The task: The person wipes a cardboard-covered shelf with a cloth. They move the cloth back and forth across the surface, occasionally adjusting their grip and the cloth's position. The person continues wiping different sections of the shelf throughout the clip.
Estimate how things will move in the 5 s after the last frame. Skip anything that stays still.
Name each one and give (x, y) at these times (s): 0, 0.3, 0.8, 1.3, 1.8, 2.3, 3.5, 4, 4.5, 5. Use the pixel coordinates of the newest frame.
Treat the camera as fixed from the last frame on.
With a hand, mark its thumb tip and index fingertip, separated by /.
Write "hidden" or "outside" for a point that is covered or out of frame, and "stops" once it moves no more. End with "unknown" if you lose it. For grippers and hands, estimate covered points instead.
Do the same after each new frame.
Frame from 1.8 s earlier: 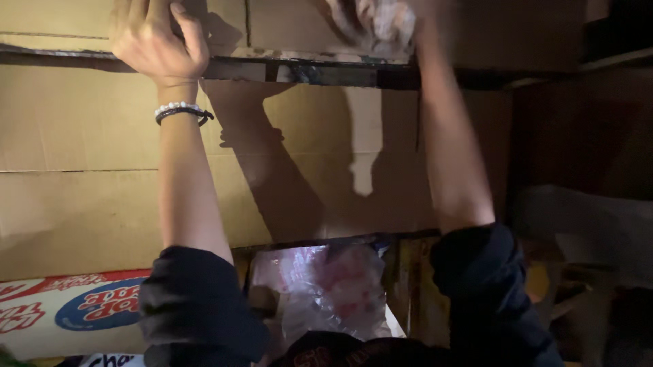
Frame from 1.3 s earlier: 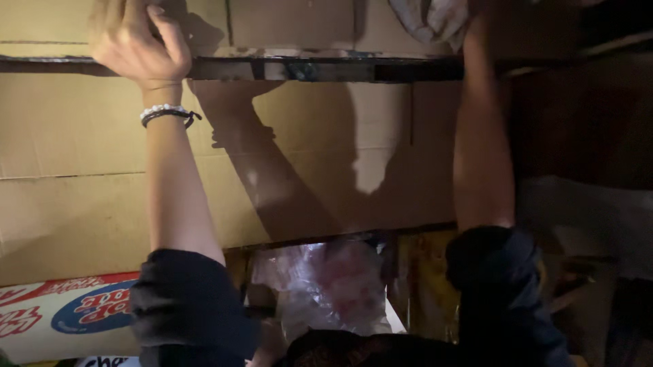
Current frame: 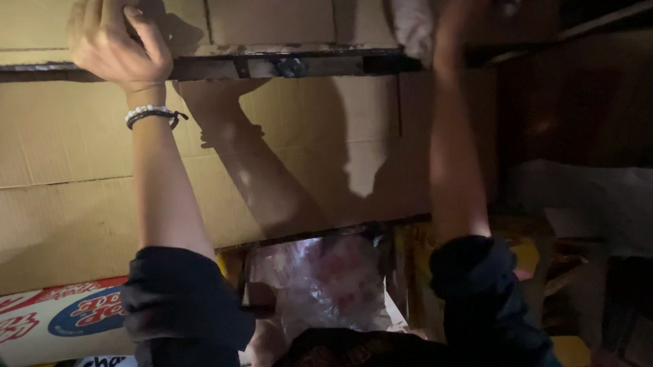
light checkered cloth: (420, 26) (430, 31) (423, 30) (430, 28) (487, 23) (468, 29) hidden hidden hidden (468, 24)
left hand: (133, 14)/(129, 0) (134, 17)/(127, 1) (184, 6)/(151, 12) (312, 31)/outside (314, 28)/(307, 7) (313, 29)/(308, 8) (315, 29)/(304, 9) (312, 28)/(303, 7) stops
right hand: outside/(446, 7) (485, 1)/(472, 10) (476, 1)/(469, 8) outside/(480, 2) outside (522, 7)/(508, 7) unknown

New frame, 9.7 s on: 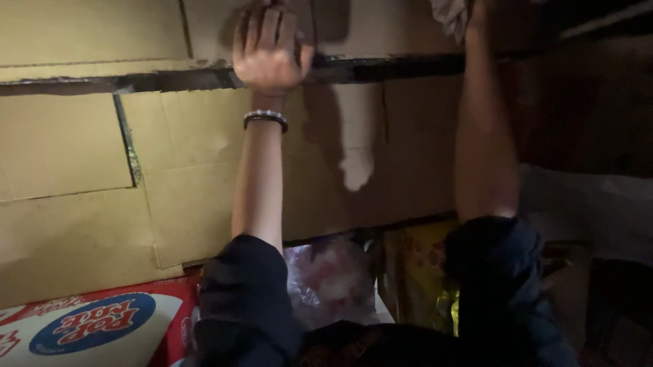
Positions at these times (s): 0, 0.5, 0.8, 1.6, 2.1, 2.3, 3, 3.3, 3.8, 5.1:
light checkered cloth: hidden (424, 40) (384, 110) (359, 108) (368, 133) (358, 161) (350, 161) (345, 164) (236, 76) (227, 44)

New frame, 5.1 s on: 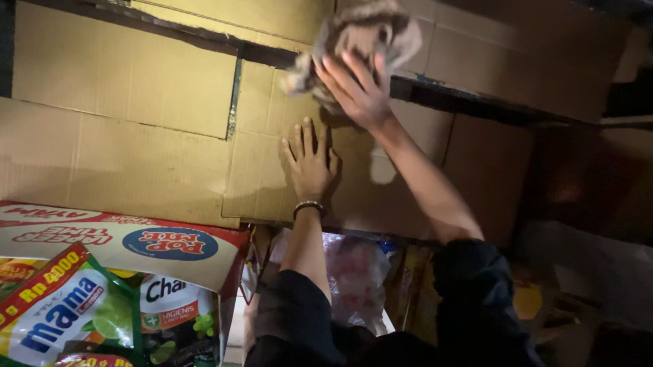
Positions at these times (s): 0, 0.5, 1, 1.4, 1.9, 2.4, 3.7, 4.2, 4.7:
light checkered cloth: (357, 46) (336, 91) (341, 51) (333, 51) (340, 59) (305, 39) (223, 21) (164, 6) (236, 24)
right hand: (329, 83)/(324, 73) (325, 111)/(320, 101) (319, 91)/(311, 81) (315, 86)/(310, 75) (333, 100)/(320, 89) (288, 78)/(274, 65) (213, 57)/(196, 40) (117, 25)/outside (217, 54)/(200, 38)

